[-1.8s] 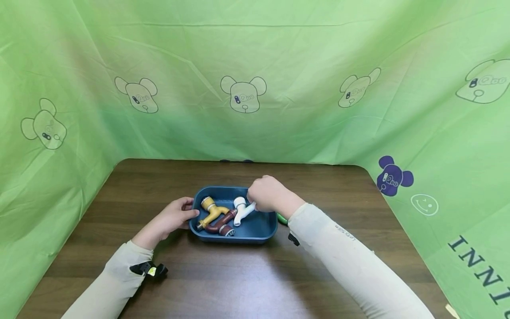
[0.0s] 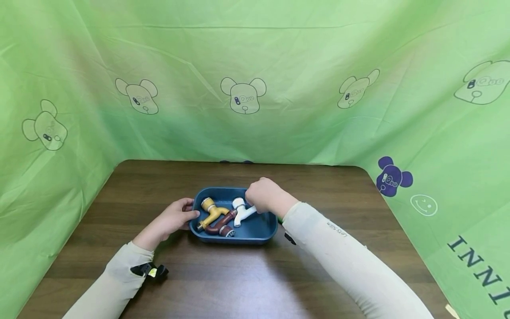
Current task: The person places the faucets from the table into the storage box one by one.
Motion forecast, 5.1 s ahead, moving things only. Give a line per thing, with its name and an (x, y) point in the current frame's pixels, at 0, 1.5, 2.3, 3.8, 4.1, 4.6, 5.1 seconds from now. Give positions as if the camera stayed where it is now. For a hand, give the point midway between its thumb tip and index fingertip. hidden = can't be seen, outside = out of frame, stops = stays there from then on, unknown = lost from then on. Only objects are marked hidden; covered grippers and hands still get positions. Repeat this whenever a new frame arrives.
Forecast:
right hand: (271, 207) (267, 204) (268, 203) (269, 199) (273, 199) (280, 197) (286, 198)

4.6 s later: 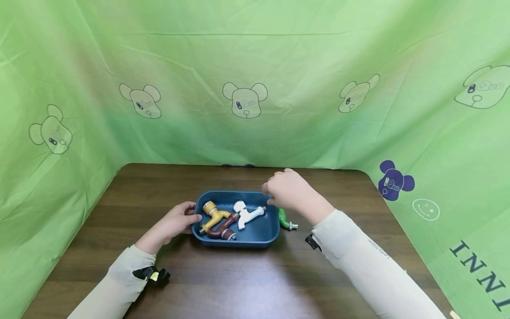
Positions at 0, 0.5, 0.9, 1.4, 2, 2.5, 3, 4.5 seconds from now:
right hand: (281, 200) (288, 201) (294, 202) (299, 205) (304, 213) (307, 220) (308, 224) (308, 228)

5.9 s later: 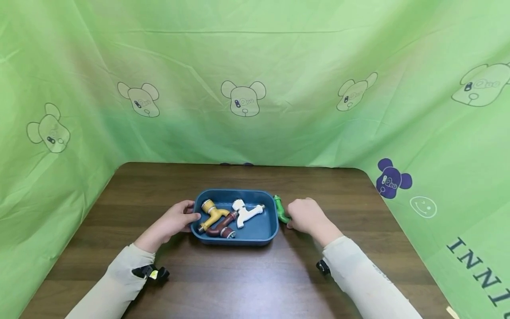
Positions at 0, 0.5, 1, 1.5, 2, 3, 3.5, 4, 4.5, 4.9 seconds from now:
green faucet: (280, 211) (282, 211) (287, 207) (289, 204) (290, 202) (282, 207) (273, 208) (266, 211) (262, 215) (260, 216)
right hand: (305, 224) (308, 223) (312, 219) (317, 216) (318, 213) (312, 213) (304, 210) (296, 212) (293, 215) (289, 215)

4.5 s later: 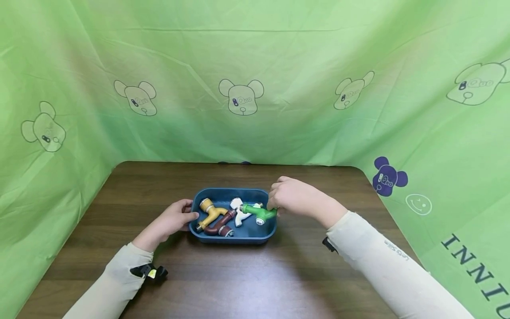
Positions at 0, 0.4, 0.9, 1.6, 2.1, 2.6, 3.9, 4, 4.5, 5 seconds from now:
green faucet: (261, 214) (258, 214) (256, 218) (252, 222) (253, 225) stops
right hand: (291, 213) (287, 213) (286, 214) (282, 219) (278, 221) (279, 220) (280, 218) stops

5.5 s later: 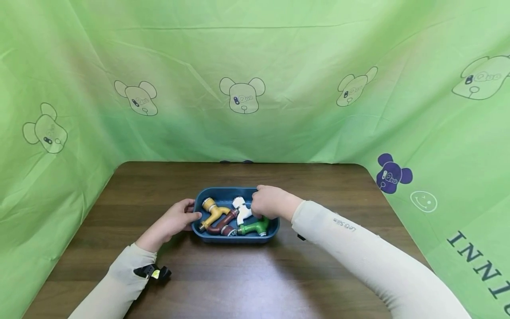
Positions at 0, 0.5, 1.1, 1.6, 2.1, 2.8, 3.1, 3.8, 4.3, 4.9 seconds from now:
right hand: (279, 214) (281, 216) (278, 216) (276, 214) (274, 214) (279, 209) (280, 207) (282, 202) (284, 205) (286, 209)

